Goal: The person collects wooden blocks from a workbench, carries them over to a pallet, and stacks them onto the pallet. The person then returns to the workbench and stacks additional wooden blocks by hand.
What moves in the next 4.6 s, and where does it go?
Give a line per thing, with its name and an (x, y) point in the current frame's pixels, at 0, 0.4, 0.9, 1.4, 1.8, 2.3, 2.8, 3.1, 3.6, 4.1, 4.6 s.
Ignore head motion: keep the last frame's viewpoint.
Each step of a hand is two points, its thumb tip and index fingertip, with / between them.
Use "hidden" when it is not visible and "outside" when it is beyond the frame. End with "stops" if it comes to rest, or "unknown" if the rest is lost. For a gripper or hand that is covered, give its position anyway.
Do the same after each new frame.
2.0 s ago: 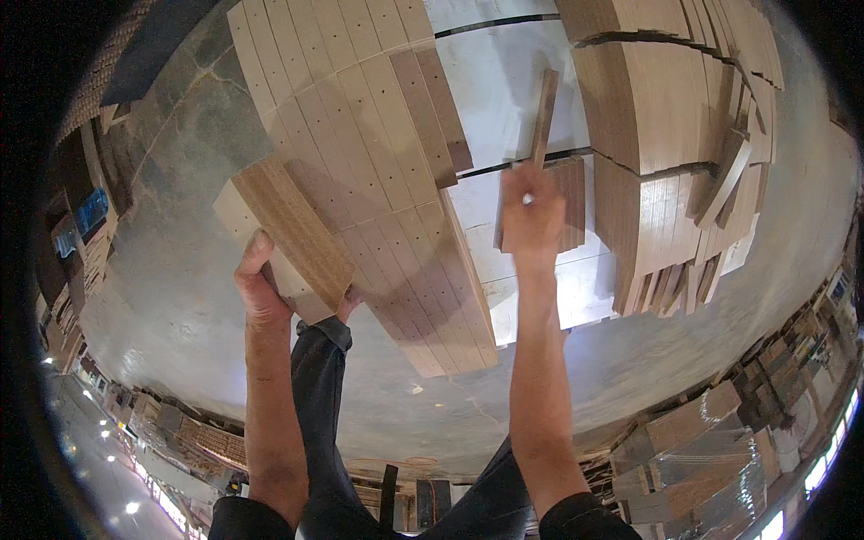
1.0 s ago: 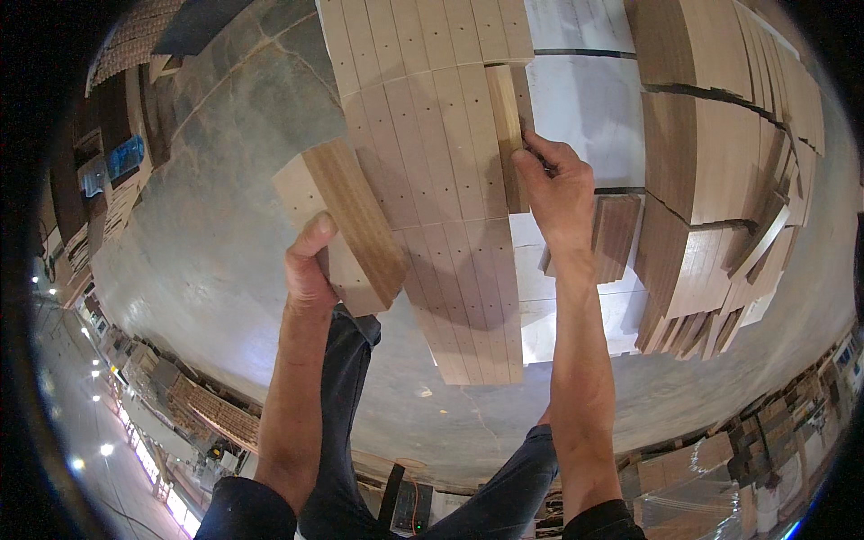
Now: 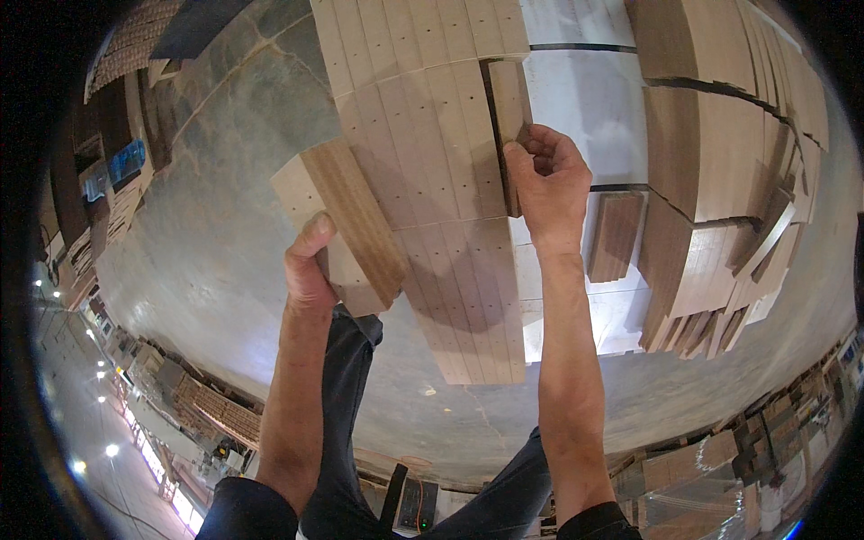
thick bundle of drilled wooden blocks: (339, 227) (337, 227) (337, 228) (332, 226) (333, 234) (329, 234) (328, 222) (321, 166) (337, 140) (336, 141) (329, 142)
small stack of drilled wooden blocks: hidden hidden hidden (568, 221) (520, 142) (500, 129) (508, 134) stops
left hand: (323, 221)/(346, 196) (326, 221)/(345, 195) (318, 220)/(335, 196) (311, 219)/(324, 194) (316, 225)/(336, 199) (312, 230)/(337, 202) (317, 212)/(336, 188) (319, 150)/(338, 140) (336, 121)/(356, 111) (337, 120)/(358, 110) (331, 119)/(351, 110)
right hand: (510, 148)/(526, 135) (512, 139)/(520, 127) (539, 176)/(548, 163) (556, 240)/(574, 234) (515, 182)/(540, 163) (514, 152)/(527, 139) (546, 205)/(525, 205) (550, 187)/(516, 185) (540, 178)/(509, 177) (566, 180)/(545, 194) (553, 165)/(537, 143)

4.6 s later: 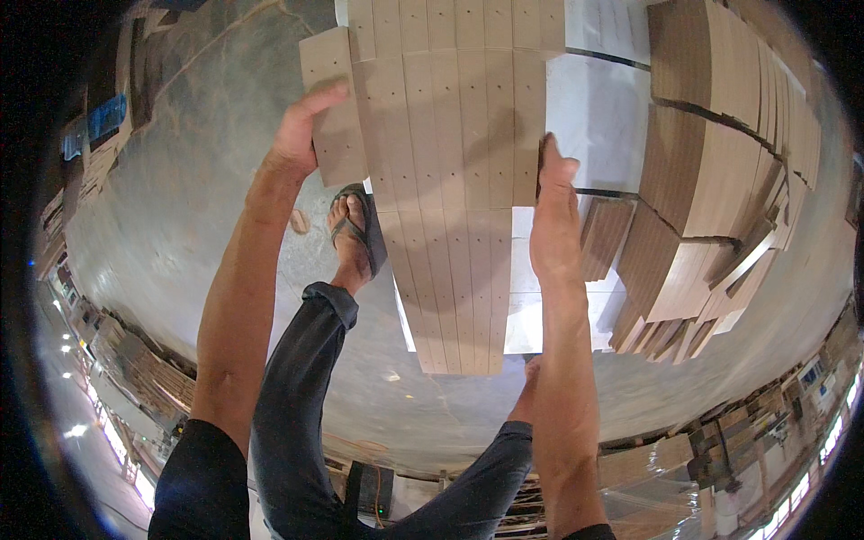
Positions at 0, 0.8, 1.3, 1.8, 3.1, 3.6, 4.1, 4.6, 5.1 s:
thick bundle of drilled wooden blocks: (333, 108) (286, 192) (328, 293) (324, 279) (340, 284) (344, 283) (343, 280) (349, 277) (332, 196)
tall stack of drilled wooden blocks: (605, 238) (607, 235) (598, 230) (571, 161) (553, 137) (550, 135) (552, 129) stops
left hand: (342, 84)/(360, 78) (261, 174)/(273, 160) (297, 292)/(322, 260) (292, 278)/(321, 242) (319, 288)/(354, 235) (320, 281)/(361, 233) (315, 277)/(354, 238) (325, 280)/(361, 236) (332, 189)/(348, 170)
right hand: (577, 167)/(550, 141) (571, 249)/(617, 250) (580, 237)/(611, 223) (565, 169)/(559, 137) (547, 139)/(543, 117) (604, 174)/(554, 155) (604, 165)/(551, 144) (623, 173)/(580, 157) (574, 118)/(549, 116)

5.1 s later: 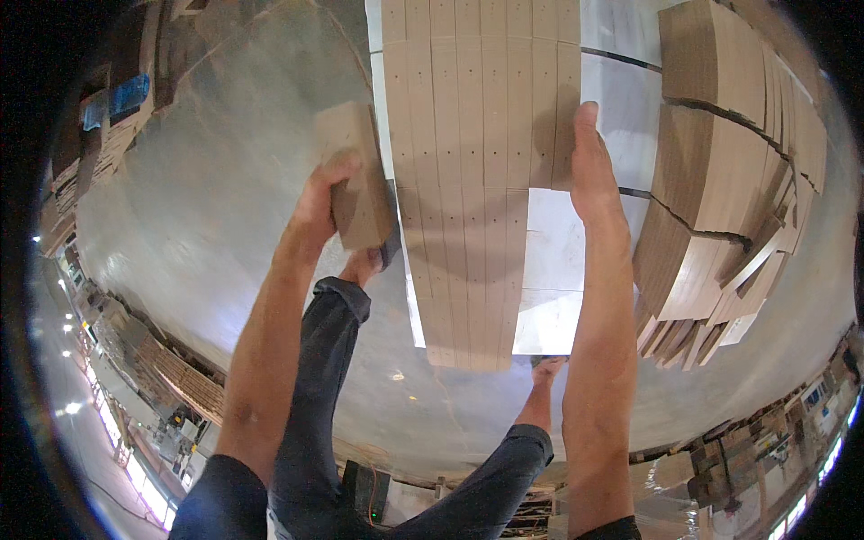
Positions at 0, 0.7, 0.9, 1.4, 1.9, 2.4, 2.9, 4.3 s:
thick bundle of drilled wooden blocks: (355, 175) (369, 139) (360, 119) (470, 306) (575, 319) (561, 251) (578, 270) (552, 245)
left hand: (356, 166)/(372, 154) (374, 120)/(389, 117) (359, 102)/(372, 104) (495, 344)/(499, 282) (599, 354)/(574, 296) (587, 255)/(571, 230) (610, 282)/(588, 243) (520, 331)/(513, 276)
right hand: (593, 108)/(568, 113) (600, 80)/(570, 85) (612, 85)/(606, 87) (503, 377)/(533, 284) (578, 370)/(606, 313) (571, 279)/(575, 241) (576, 300)/(592, 255) (554, 266)/(565, 225)

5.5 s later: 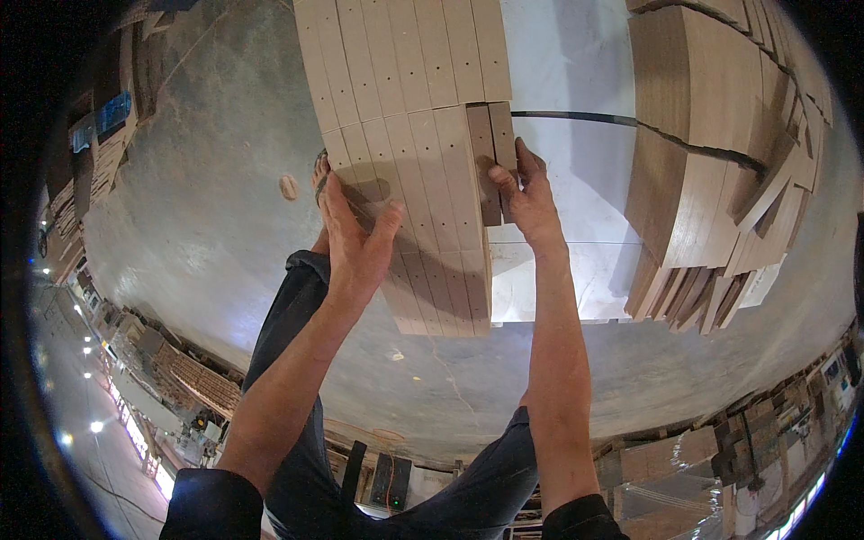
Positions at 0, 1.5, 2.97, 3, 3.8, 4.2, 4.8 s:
left hand: (392, 206)/(340, 172) (370, 181)/(369, 170) (359, 169)/(375, 166) (357, 168)/(372, 166) (355, 166)/(369, 162) (349, 164)/(363, 158) (350, 167)/(367, 168)
right hand: (495, 167)/(515, 146) (550, 197)/(533, 195) (536, 224)/(521, 224) (536, 223)/(515, 223) (541, 215)/(487, 197) (542, 206)/(491, 191) (541, 203)/(499, 192)

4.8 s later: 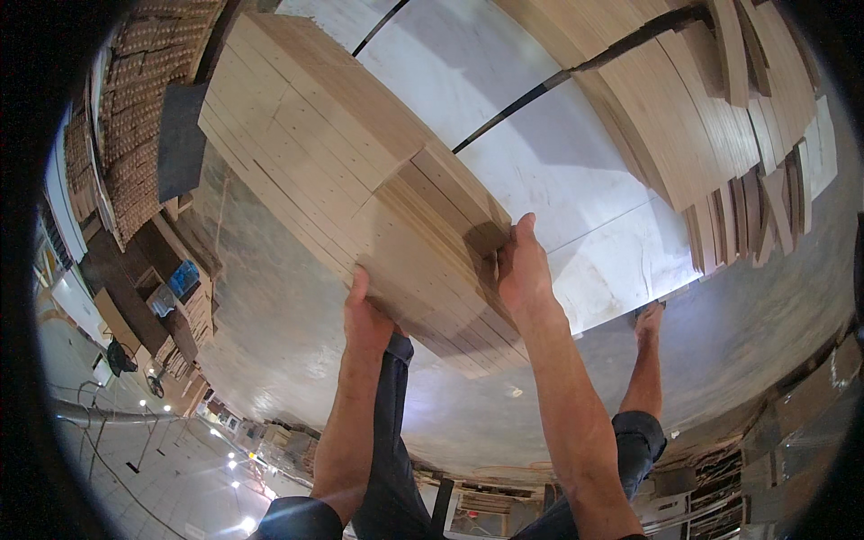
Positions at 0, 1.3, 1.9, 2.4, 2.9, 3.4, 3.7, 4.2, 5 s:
left hand: (354, 267)/(380, 256) (287, 36)/(240, 27) (276, 50)/(232, 40) (314, 155)/(263, 140) (307, 253)/(344, 235) (325, 249)/(355, 228) (331, 277)/(370, 265) (454, 487)/(464, 470) unknown
right hand: (530, 212)/(495, 220) (530, 211)/(495, 219) (525, 214)/(501, 222) (451, 182)/(460, 160) (470, 199)/(475, 177) (475, 199)/(485, 176) (573, 257)/(578, 233) (689, 403)/(677, 385) unknown

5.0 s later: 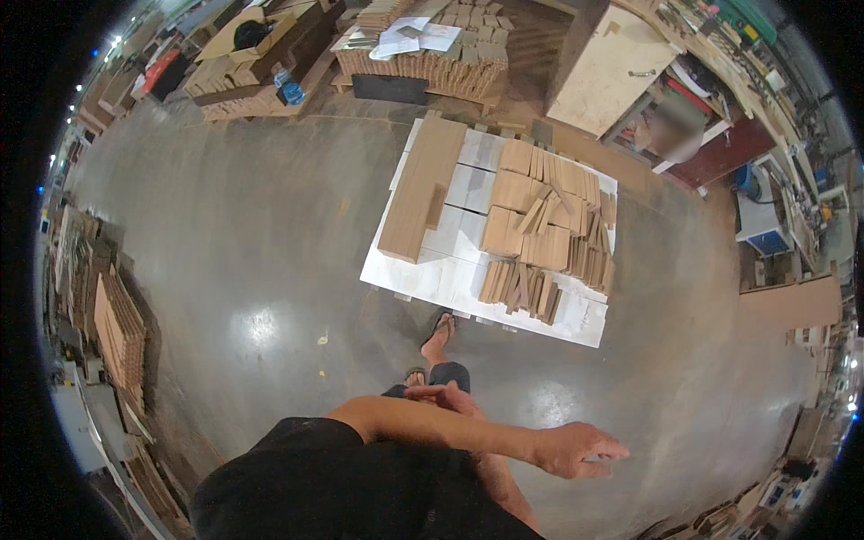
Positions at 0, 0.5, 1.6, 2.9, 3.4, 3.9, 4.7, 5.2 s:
left hand: (602, 468)/(619, 447) outside/(618, 534) (724, 336)/(720, 336) (759, 189)/(756, 193) (768, 140)/(762, 133) (758, 113)/(748, 104) (758, 115)/(751, 110) (759, 120)/(755, 122)
right hand: (452, 382)/(421, 392) (517, 455)/(472, 461) (676, 423)/(666, 422) (774, 204)/(769, 205) (785, 167)/(782, 164) (770, 130)/(764, 125) (770, 139)/(766, 135) (762, 119)/(756, 122)

